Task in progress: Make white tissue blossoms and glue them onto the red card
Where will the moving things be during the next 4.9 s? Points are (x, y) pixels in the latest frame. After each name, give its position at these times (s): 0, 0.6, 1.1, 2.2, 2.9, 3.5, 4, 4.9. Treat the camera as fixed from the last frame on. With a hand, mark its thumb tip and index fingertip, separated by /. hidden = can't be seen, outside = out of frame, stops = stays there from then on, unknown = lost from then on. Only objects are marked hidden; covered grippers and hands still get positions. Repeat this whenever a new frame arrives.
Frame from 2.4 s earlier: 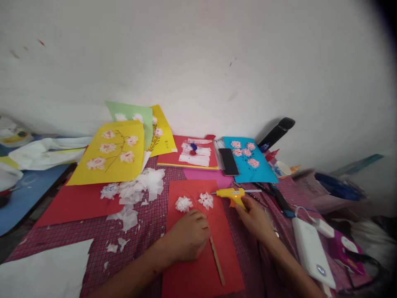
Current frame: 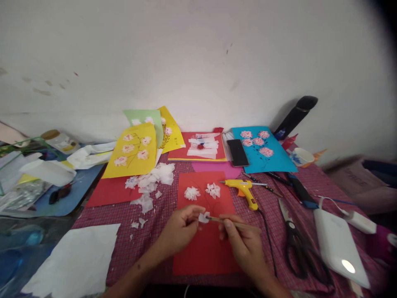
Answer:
wooden craft stick: (228, 222) (220, 174) (215, 170) (211, 177) hidden hidden hidden (242, 208)
small white tissue piece: (203, 218) hidden hidden (208, 189) (209, 187) (210, 187) (211, 187) hidden
left hand: (203, 222)/(207, 214) (209, 192)/(211, 191) (208, 186)/(211, 186) (204, 188)/(208, 185) (207, 202)/(209, 199) (209, 203)/(212, 198) (207, 201)/(211, 196) (168, 191)/(172, 192)
right hand: (226, 222)/(219, 228) (216, 178)/(218, 186) (211, 175)/(212, 181) (209, 179)/(210, 184) (212, 182)/(214, 188) (215, 181)/(214, 186) (215, 180)/(215, 185) (241, 210)/(237, 210)

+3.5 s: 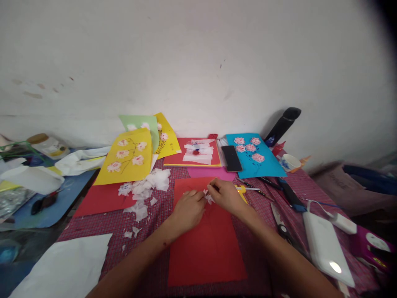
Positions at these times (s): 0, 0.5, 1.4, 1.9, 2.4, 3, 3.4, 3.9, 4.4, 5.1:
wooden craft stick: hidden hidden (237, 214) (239, 229) (234, 229) (230, 224) (219, 223) (220, 223) (222, 224) (220, 171)
small white tissue piece: hidden hidden hidden hidden hidden (162, 189) (186, 206) (193, 212) (199, 222) (205, 205)
left hand: (204, 209)/(207, 204) (203, 207)/(207, 202) (164, 198)/(167, 198) (165, 191)/(165, 193) (164, 192)/(163, 193) (162, 190)/(160, 195) (185, 205)/(182, 210) (189, 210)/(189, 215) (198, 226)/(201, 218) (208, 188)/(208, 190)
right hand: (210, 186)/(209, 191) (210, 185)/(210, 191) (235, 215)/(232, 215) (236, 230)/(233, 230) (232, 230)/(228, 229) (228, 226)/(223, 223) (217, 226)/(209, 221) (217, 224)/(210, 221) (224, 223)/(218, 226) (214, 176)/(215, 182)

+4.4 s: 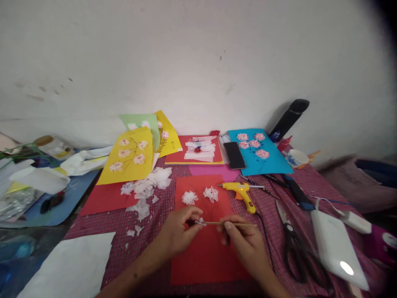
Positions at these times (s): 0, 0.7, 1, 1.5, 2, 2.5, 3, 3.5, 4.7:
wooden craft stick: (223, 223) (225, 165) (224, 165) (223, 171) (219, 178) (218, 181) (218, 179) (225, 195) (222, 231)
small white tissue piece: (200, 221) (206, 204) (208, 198) (211, 189) (209, 192) (208, 192) hidden hidden hidden
left hand: (199, 225)/(202, 217) (210, 186)/(209, 188) (209, 186)/(211, 188) (209, 186)/(210, 189) (207, 204)/(207, 207) (206, 218)/(206, 221) (206, 219)/(206, 220) (204, 222)/(207, 224) (171, 197)/(173, 197)
right hand: (225, 222)/(220, 225) (215, 174)/(216, 180) (216, 173)/(217, 181) (215, 179)/(215, 185) (215, 185)/(213, 189) (217, 188)/(214, 193) (218, 184)/(215, 188) (236, 209)/(228, 206) (247, 230)/(233, 218)

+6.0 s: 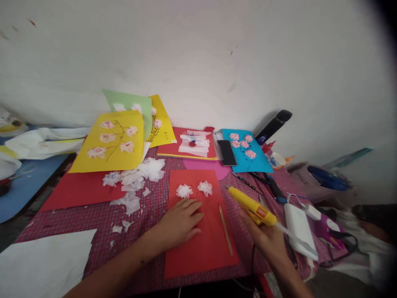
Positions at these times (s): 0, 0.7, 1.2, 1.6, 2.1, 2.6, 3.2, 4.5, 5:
yellow hot glue gun: hidden (224, 211) (211, 210) (209, 209) (211, 209) (213, 206) (217, 191) (229, 183) (229, 183)
wooden craft stick: (226, 231) (226, 231) (226, 231) (226, 231) (226, 231) (226, 231) (226, 231) (226, 231) (235, 215)
left hand: (200, 230)/(203, 218) (200, 231)/(206, 216) (199, 232)/(207, 215) (199, 232)/(206, 214) (199, 232)/(207, 214) (200, 232)/(205, 216) (200, 231)/(204, 217) (157, 184)/(156, 185) (157, 176)/(156, 181)

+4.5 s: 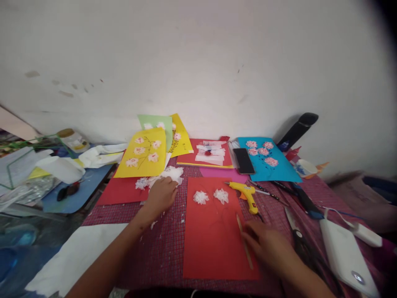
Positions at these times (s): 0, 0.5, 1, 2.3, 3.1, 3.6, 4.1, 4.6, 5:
wooden craft stick: (244, 242) (247, 218) (251, 241) (262, 228) (245, 231) (238, 219) (235, 204) (232, 201) (228, 200)
small white tissue piece: hidden hidden hidden (193, 193) (211, 218) (215, 212) (221, 200) stops
left hand: (177, 189)/(176, 189) (177, 182)/(176, 186) (182, 182)/(179, 186) (193, 192)/(188, 194) (205, 221)/(212, 216) (213, 214)/(216, 215) (216, 201)/(217, 201) (213, 204)/(215, 203) (212, 207)/(214, 207)
right hand: (246, 231)/(247, 236) (251, 237)/(240, 221) (246, 240)/(237, 231) (238, 229)/(233, 228) (230, 234)/(224, 231) (230, 219)/(226, 219) (228, 203)/(222, 202) (227, 201)/(222, 201) (224, 198)/(221, 201)

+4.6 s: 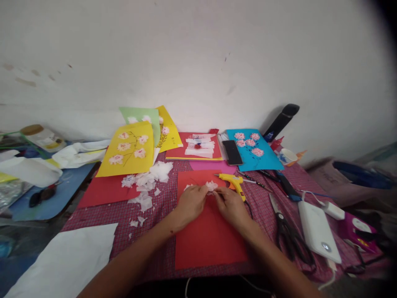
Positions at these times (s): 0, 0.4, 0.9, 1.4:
wooden craft stick: (219, 193) (216, 191) (224, 196) (232, 234)
left hand: (203, 196)/(205, 195) (203, 199)/(205, 198) (203, 202)/(204, 204) (158, 204)/(159, 207)
right hand: (216, 193)/(211, 193) (213, 189)/(210, 193) (223, 198)/(219, 199) (228, 233)/(224, 229)

